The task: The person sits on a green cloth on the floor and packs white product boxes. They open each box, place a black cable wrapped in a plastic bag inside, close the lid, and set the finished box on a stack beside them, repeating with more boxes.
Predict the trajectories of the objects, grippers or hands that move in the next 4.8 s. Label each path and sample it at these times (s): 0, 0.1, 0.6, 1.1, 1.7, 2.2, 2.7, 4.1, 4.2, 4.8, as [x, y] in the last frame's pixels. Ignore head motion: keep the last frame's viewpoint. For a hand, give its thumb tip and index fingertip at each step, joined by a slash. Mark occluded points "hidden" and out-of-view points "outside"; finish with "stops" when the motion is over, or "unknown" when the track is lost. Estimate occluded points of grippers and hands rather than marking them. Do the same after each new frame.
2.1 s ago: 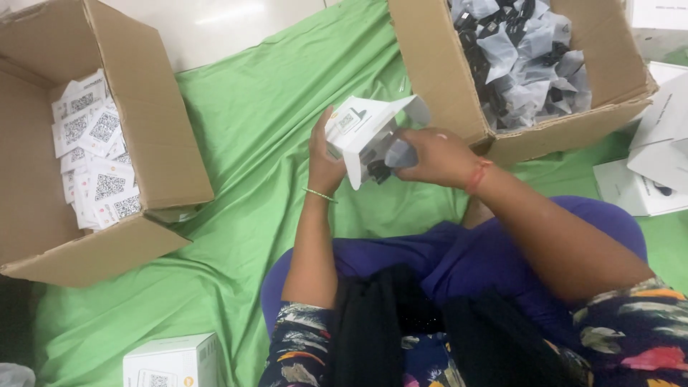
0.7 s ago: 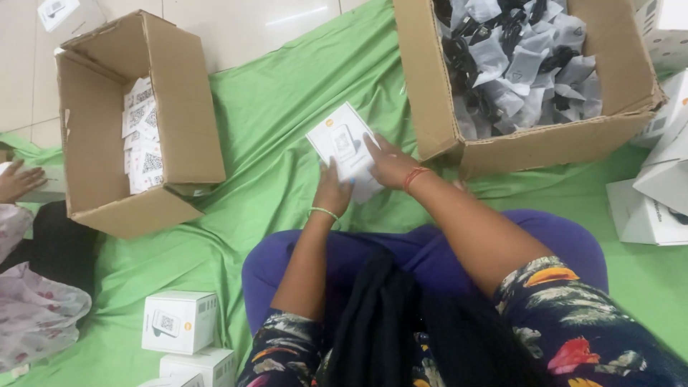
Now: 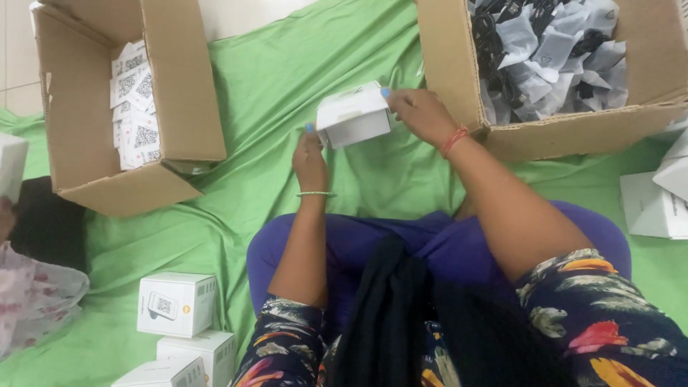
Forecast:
white product box: [354, 115] [353, 115] [347, 115] [351, 110] [356, 107] [354, 110] [351, 107] outside outside outside
left hand: [314, 131]/[317, 126] [310, 125]/[321, 130] [320, 128]/[317, 119] [323, 131]/[316, 114] [329, 127]/[322, 114] [328, 130]/[319, 117] [323, 123]/[319, 114] outside outside [686, 20]/outside
right hand: [388, 98]/[389, 105] [388, 92]/[392, 111] [378, 105]/[377, 85] [384, 105]/[382, 78] [390, 99]/[387, 69] [387, 112]/[379, 78] [397, 121]/[377, 101] outside outside outside

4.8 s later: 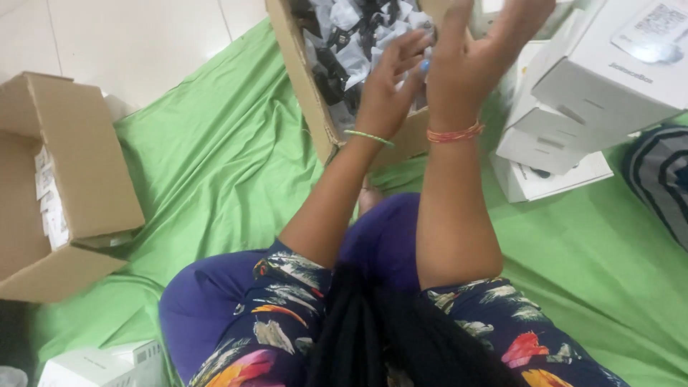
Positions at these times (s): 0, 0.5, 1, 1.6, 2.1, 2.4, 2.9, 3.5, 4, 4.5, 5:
white product box: [86, 371] [86, 371] [86, 371] outside [79, 346] [121, 246] [264, 158] [259, 172] [236, 186] [246, 181] [274, 185]
left hand: [424, 73]/[420, 33] [161, 220]/[143, 206] outside outside outside [36, 315]/[1, 317] [205, 199]/[192, 191] [211, 201]/[218, 189] [212, 196]/[183, 196] [208, 199]/[189, 187] [243, 197]/[218, 185]
right hand: outside [209, 199]/[185, 178] [85, 366]/[62, 354] [54, 369]/[45, 351] [42, 365]/[38, 342] [73, 285]/[77, 255] [244, 192]/[261, 174] [264, 166]/[268, 161] [253, 214]/[228, 199] [255, 187]/[241, 171] [278, 172]/[285, 168]

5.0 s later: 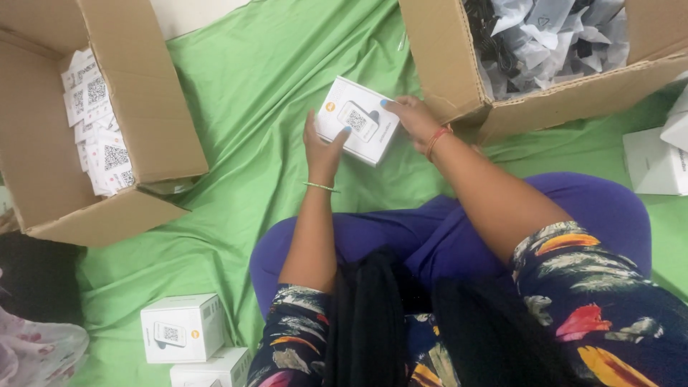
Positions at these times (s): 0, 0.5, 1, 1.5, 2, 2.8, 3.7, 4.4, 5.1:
white product box: [358, 119] [353, 105] [356, 110] [345, 104] [352, 106] [352, 104] [352, 96] [354, 100] [357, 99]
left hand: [344, 131]/[310, 112] [373, 160]/[357, 106] [367, 161]/[350, 105] [346, 128]/[338, 99] [341, 117]/[332, 95] [344, 119]/[333, 96] [348, 126]/[326, 91] [345, 119]/[327, 92] [343, 122]/[322, 93]
right hand: [386, 104]/[390, 100] [389, 92]/[394, 99] [393, 94]/[416, 96] [382, 82]/[417, 37] [359, 147]/[362, 137] [355, 138]/[365, 85] [374, 96]/[363, 93] [341, 119]/[337, 102] [345, 120]/[342, 101]

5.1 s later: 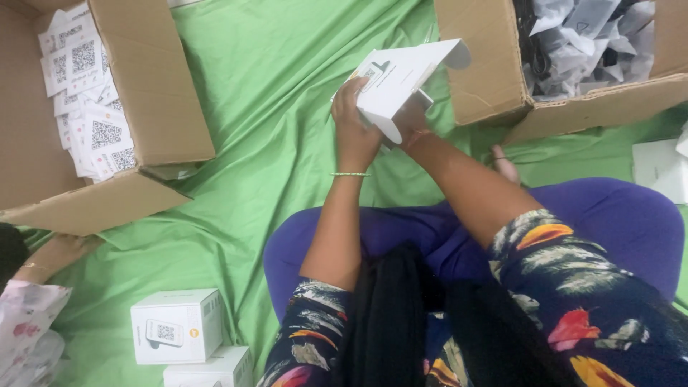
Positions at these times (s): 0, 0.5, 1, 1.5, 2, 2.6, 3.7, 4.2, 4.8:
white product box: [392, 88] [401, 91] [396, 97] [402, 78] [402, 78] [402, 78] [382, 142] [387, 123] [380, 102]
black cable in plastic bag: hidden [470, 104] [501, 13] outside outside outside hidden hidden hidden
left hand: [382, 114]/[364, 80] [386, 117]/[362, 76] [388, 89]/[402, 67] outside outside outside [415, 158]/[371, 128] [385, 152]/[348, 133] [346, 126]/[340, 112]
right hand: [373, 110]/[371, 88] [462, 127]/[457, 102] [504, 5]/outside outside outside outside [401, 145]/[400, 116] [407, 136]/[416, 110] [427, 87]/[432, 117]

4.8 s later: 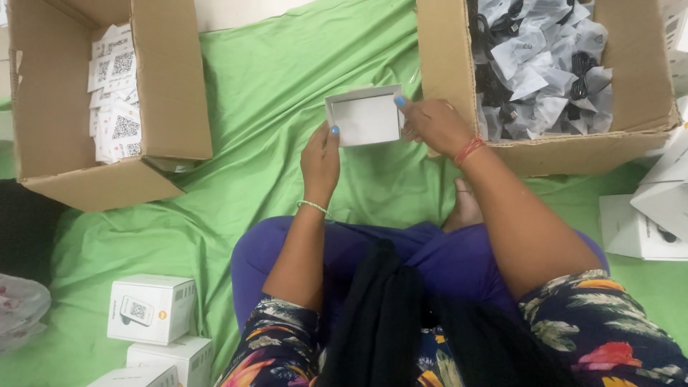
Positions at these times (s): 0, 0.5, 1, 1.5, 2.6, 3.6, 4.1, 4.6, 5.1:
white product box: [365, 116] [365, 114] [359, 117] [395, 35] hidden hidden hidden hidden hidden
white product box: hidden hidden hidden hidden [162, 324] [119, 300] [194, 168] [390, 71] [398, 84]
left hand: [333, 130]/[330, 121] [333, 132]/[330, 116] [345, 131]/[316, 112] [370, 81]/[358, 67] [464, 64]/[451, 23] [173, 294]/[137, 317] [256, 153]/[224, 125] [369, 122]/[341, 97] [373, 144]/[391, 108]
right hand: [399, 101]/[407, 131] [397, 116]/[407, 111] [391, 123]/[388, 107] [441, 44]/[452, 31] [483, 91]/[499, 38] [182, 267]/[188, 251] [305, 113]/[307, 93] [413, 109]/[402, 112] [408, 123]/[401, 132]

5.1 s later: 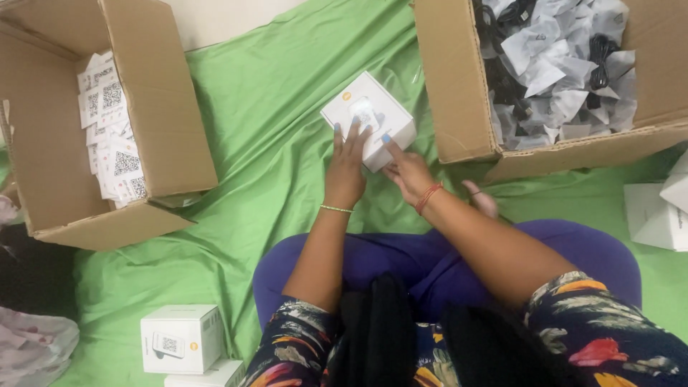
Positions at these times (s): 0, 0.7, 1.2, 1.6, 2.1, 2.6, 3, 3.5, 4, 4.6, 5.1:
white product box: [369, 118] [358, 117] [362, 115] [359, 112] [357, 109] [355, 105] [359, 110] [363, 128] [353, 139] [352, 139] [371, 161]
black cable in plastic bag: hidden hidden hidden hidden hidden hidden hidden [422, 125] [499, 54] hidden hidden
left hand: [353, 169]/[369, 131] [370, 156]/[364, 121] [345, 132]/[340, 120] [358, 144]/[344, 111] [360, 135]/[351, 112] [363, 135]/[349, 112] [349, 133]/[348, 109] [351, 175]/[353, 125] [476, 111]/[479, 68] [348, 188]/[329, 152] [331, 165]/[327, 149]
right hand: [390, 142]/[383, 150] [387, 148]/[378, 134] [377, 174]/[367, 160] [384, 148]/[366, 131] [354, 139]/[349, 119] [355, 130]/[351, 109] [365, 135]/[363, 120] [417, 156]/[413, 112] [514, 45]/[500, 41] [395, 180]/[373, 137] [405, 133]/[408, 128]

